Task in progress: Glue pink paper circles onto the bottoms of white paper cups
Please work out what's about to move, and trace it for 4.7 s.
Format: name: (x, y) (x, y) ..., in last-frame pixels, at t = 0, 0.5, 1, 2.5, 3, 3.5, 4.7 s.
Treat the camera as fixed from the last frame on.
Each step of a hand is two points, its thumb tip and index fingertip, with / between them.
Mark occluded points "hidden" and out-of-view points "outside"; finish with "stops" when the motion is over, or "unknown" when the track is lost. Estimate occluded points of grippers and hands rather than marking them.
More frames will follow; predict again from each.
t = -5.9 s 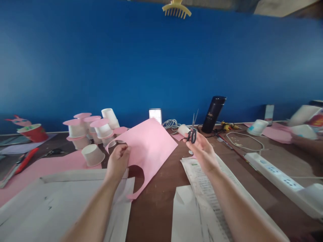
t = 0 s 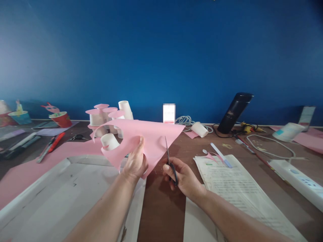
right hand: (163, 166)/(163, 163) (164, 165)/(164, 162) (165, 165)/(164, 163) (165, 167)/(163, 166) (165, 166)/(163, 166) (165, 167)/(163, 165) (166, 167)/(167, 169)

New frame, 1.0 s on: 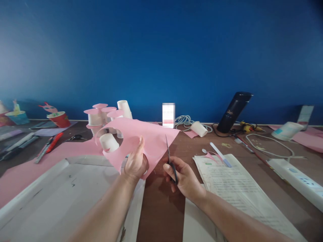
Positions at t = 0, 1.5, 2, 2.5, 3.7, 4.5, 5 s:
pink paper sheet with cutouts: (140, 138) hidden (141, 138) (141, 138) (145, 139) stops
right hand: (164, 165)/(163, 163) (164, 167)/(162, 165) (164, 166)/(162, 166) (164, 167)/(162, 165) (165, 167)/(166, 169) (165, 167)/(164, 166) (165, 169)/(164, 166)

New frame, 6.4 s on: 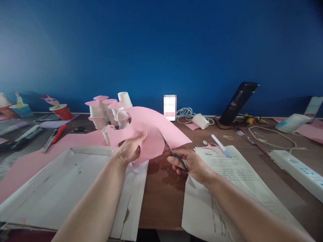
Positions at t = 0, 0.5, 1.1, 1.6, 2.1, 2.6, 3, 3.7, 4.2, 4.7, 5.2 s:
pink paper sheet with cutouts: (149, 130) (151, 130) (151, 133) (151, 133) (154, 132) (187, 123) (184, 121) (175, 132) stops
black-handled scissors: (172, 152) (172, 153) (171, 154) (172, 154) (172, 153) (184, 140) (180, 143) (174, 146) (175, 145) stops
left hand: (146, 132)/(148, 127) (146, 132)/(148, 129) (147, 133)/(147, 130) (146, 134)/(147, 131) (142, 128)/(147, 128) (159, 135)/(160, 144) (166, 136)/(179, 146) (161, 135)/(158, 137) (165, 139)/(163, 140) stops
right hand: (168, 157)/(166, 159) (167, 160)/(170, 163) (167, 161)/(172, 166) (167, 162)/(173, 169) (168, 158)/(168, 160) (179, 141)/(175, 142) (175, 145)/(174, 151) (170, 149)/(169, 155) (171, 148)/(171, 154) stops

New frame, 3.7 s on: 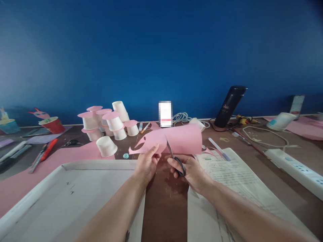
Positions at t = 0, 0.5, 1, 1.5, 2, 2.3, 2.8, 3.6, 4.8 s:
left hand: (159, 144)/(156, 146) (163, 148)/(160, 149) (164, 149)/(161, 149) (163, 149)/(160, 149) (163, 149)/(160, 148) (161, 149)/(159, 147) (161, 148)/(159, 144) stops
right hand: (169, 159)/(168, 164) (169, 158)/(170, 164) (170, 158)/(169, 160) (170, 159)/(169, 162) (170, 159)/(171, 163) (170, 159)/(173, 165) (170, 159)/(174, 167) (170, 159)/(175, 168) (171, 160)/(173, 166)

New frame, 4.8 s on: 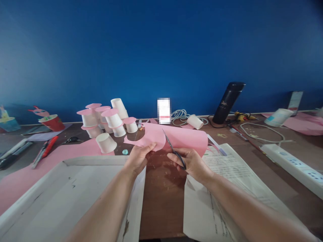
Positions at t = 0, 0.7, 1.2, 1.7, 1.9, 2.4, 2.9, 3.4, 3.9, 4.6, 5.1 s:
right hand: (168, 154)/(170, 160) (167, 154)/(168, 158) (166, 156)/(169, 162) (166, 156)/(168, 161) (166, 156)/(169, 161) (167, 155)/(165, 156) (167, 155)/(165, 156) (168, 155)/(166, 156) (168, 156)/(166, 156) (167, 156)/(165, 156) (164, 156)/(162, 153)

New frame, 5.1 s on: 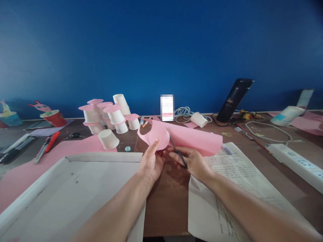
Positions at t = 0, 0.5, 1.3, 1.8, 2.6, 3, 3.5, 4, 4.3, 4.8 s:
pink paper sheet with cutouts: (179, 137) (176, 138) (171, 142) (172, 143) (181, 138) stops
left hand: (161, 138)/(163, 139) (163, 139)/(161, 141) (157, 138)/(156, 138) (160, 138)/(158, 138) (163, 142)/(163, 139) stops
right hand: (169, 154)/(166, 151) (168, 156)/(165, 153) (171, 157)/(166, 157) (173, 159)/(170, 164) (174, 159)/(167, 152) (172, 159)/(168, 155) (173, 155)/(168, 153) stops

